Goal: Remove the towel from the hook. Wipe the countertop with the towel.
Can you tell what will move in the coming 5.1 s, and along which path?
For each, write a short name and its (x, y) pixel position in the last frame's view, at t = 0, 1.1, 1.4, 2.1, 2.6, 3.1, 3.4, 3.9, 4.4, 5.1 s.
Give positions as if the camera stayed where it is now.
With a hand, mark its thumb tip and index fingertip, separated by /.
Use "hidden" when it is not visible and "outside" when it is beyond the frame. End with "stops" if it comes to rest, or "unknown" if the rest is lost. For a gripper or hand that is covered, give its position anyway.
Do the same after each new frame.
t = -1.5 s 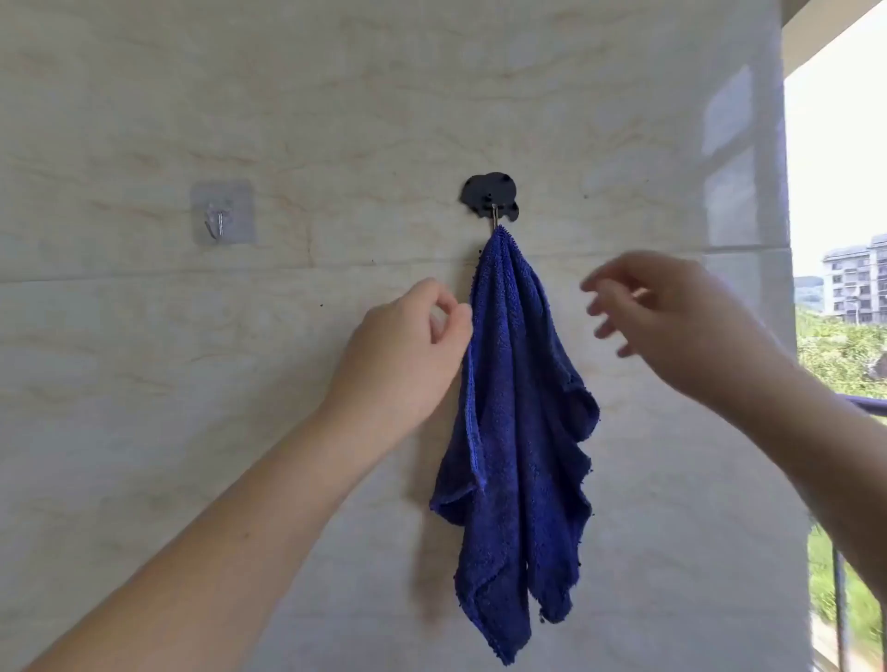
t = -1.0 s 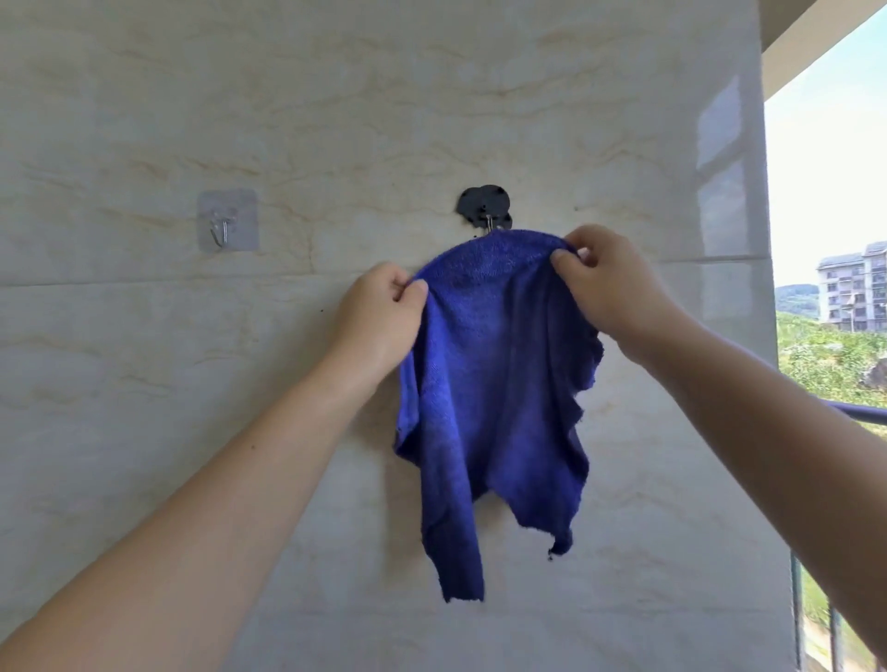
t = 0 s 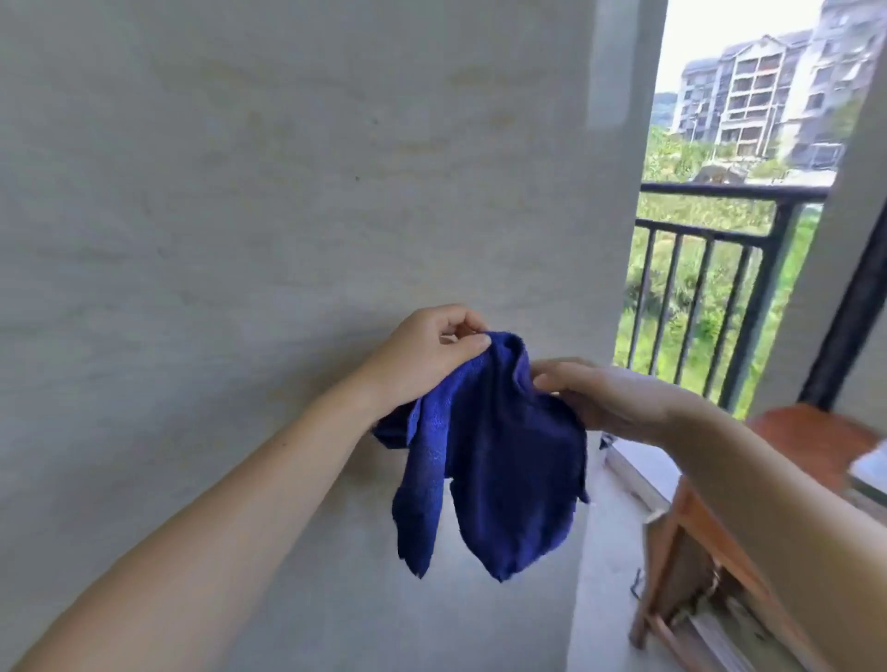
blue towel: (492, 450) hidden hidden outside outside outside outside outside outside outside

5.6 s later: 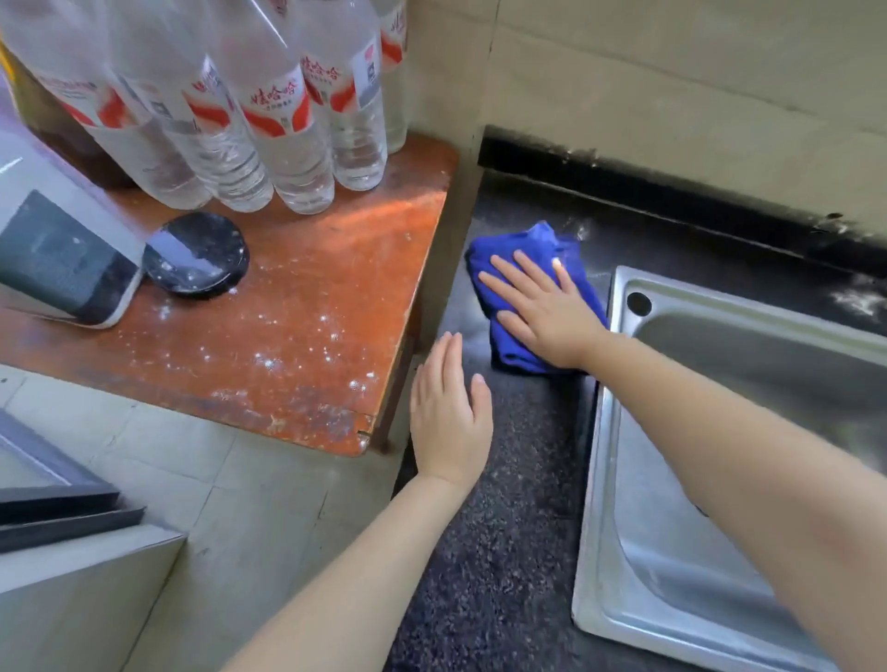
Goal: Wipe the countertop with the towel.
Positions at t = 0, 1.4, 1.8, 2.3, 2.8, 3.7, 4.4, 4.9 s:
blue towel: (534, 294) (669, 263) (838, 315) (838, 311) (885, 321) outside outside (606, 252)
left hand: (475, 374)/(456, 335) (613, 310)/(584, 282) (671, 313)/(653, 289) (759, 314)/(729, 285) (766, 309)/(729, 285) (769, 307)/(750, 281) (685, 282)/(677, 254) (509, 321)/(499, 294)
right hand: (501, 314)/(489, 277) (637, 259)/(638, 228) (812, 308)/(808, 279) (817, 299)/(815, 268) (841, 291)/outside outside (866, 301)/outside (570, 257)/(586, 220)

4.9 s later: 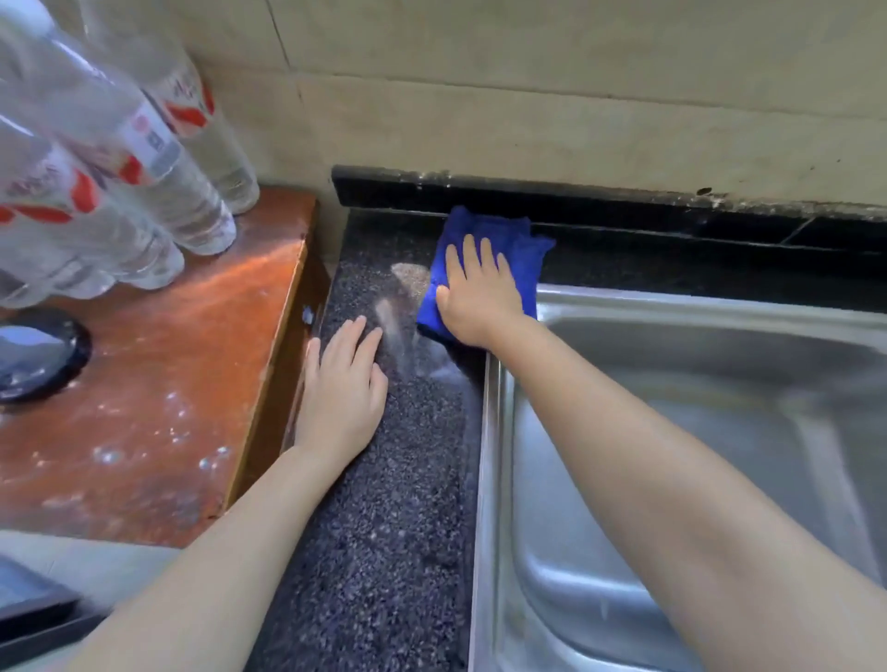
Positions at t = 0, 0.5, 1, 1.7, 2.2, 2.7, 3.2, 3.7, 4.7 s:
blue towel: (482, 270) (478, 329) (440, 597) (339, 540) outside outside outside outside outside
left hand: (376, 364)/(375, 335) (342, 443)/(354, 403) (264, 629)/(270, 553) (195, 623)/(227, 581) outside/(473, 660) outside/(582, 630) outside outside outside
right hand: (443, 283)/(457, 242) (442, 348)/(457, 303) (376, 634)/(401, 554) (269, 571)/(289, 498) outside outside outside outside outside

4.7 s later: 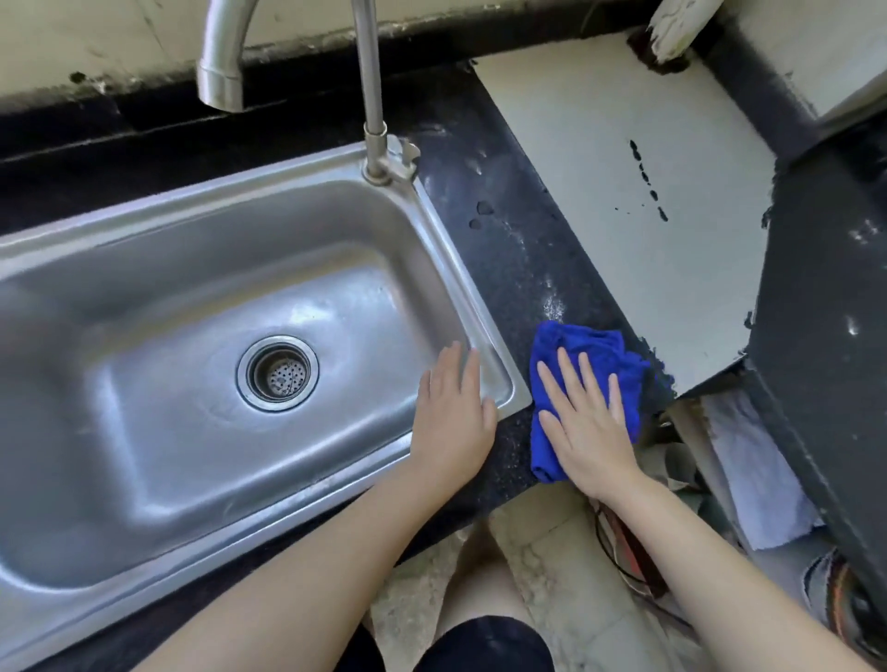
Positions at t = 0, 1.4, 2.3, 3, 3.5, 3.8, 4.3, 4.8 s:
blue towel: (585, 395) (481, 203) (486, 101) (492, 153) (483, 134) (544, 217) (588, 279) (702, 326)
left hand: (484, 394)/(471, 354) (483, 280)/(441, 265) (470, 230)/(416, 230) (472, 226)/(415, 232) (459, 232)/(414, 229) (456, 237)/(417, 235) (522, 421)/(491, 385) (593, 398)/(571, 356)
right hand: (544, 406)/(548, 361) (453, 225)/(436, 190) (463, 111)/(451, 81) (463, 168)/(448, 138) (453, 150)/(440, 119) (516, 237)/(494, 206) (553, 294)/(546, 254) (676, 331)/(671, 291)

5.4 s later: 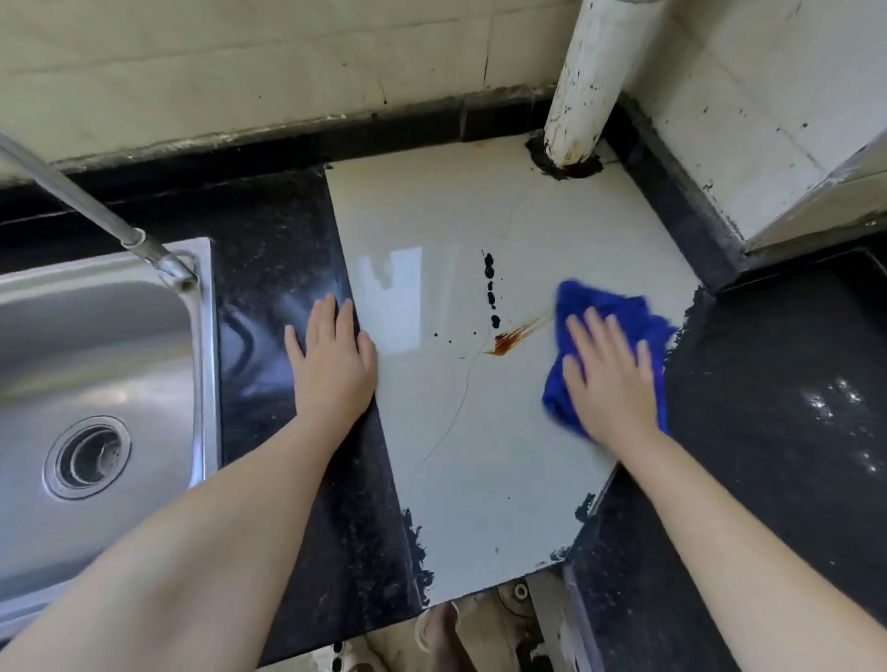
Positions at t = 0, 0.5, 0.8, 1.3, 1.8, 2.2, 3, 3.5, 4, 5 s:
blue towel: (610, 358) (503, 432) (608, 294) (591, 348) (486, 408) (589, 247) (576, 345) (589, 254) (460, 425) (425, 214)
left hand: (358, 331)/(342, 297) (354, 333)/(341, 299) (354, 332)/(341, 299) (352, 315)/(348, 297) (353, 265)/(350, 239) (354, 267)/(349, 240) (351, 268)/(350, 241) (352, 264)/(349, 237) (354, 256)/(351, 236) (313, 253)/(313, 225)
right hand: (569, 355)/(572, 320) (493, 472)/(460, 441) (564, 284)/(571, 257) (558, 361)/(549, 324) (448, 441)/(432, 400) (564, 244)/(566, 220) (541, 357)/(549, 312) (559, 255)/(566, 219) (414, 439)/(421, 391) (386, 221)/(399, 189)

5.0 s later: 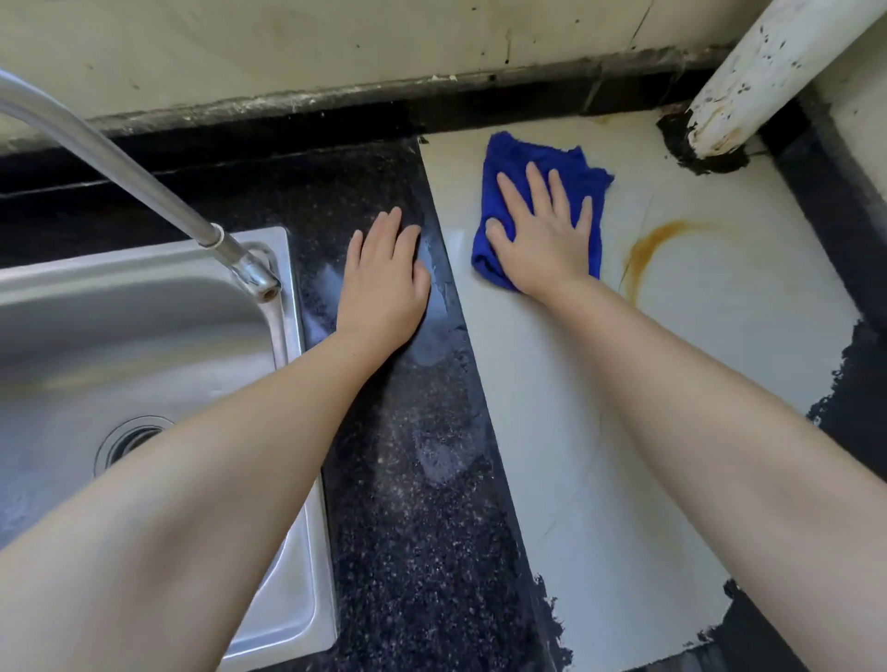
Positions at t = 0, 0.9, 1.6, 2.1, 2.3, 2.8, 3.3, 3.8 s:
blue towel: (541, 211) (501, 184) (611, 160) (557, 355) (704, 237) (610, 353) (604, 442) (599, 528)
left hand: (412, 255)/(408, 219) (418, 257)/(407, 236) (419, 254)/(407, 229) (416, 257)/(406, 231) (414, 260)/(407, 228) (412, 256)/(406, 222) (461, 290)/(453, 262) (469, 298)/(461, 278)
right hand: (495, 217)/(508, 176) (469, 185)/(470, 146) (589, 148)/(585, 128) (527, 386)/(505, 344) (668, 243)/(674, 201) (588, 391)/(561, 342) (597, 483)/(564, 435) (572, 579)/(554, 512)

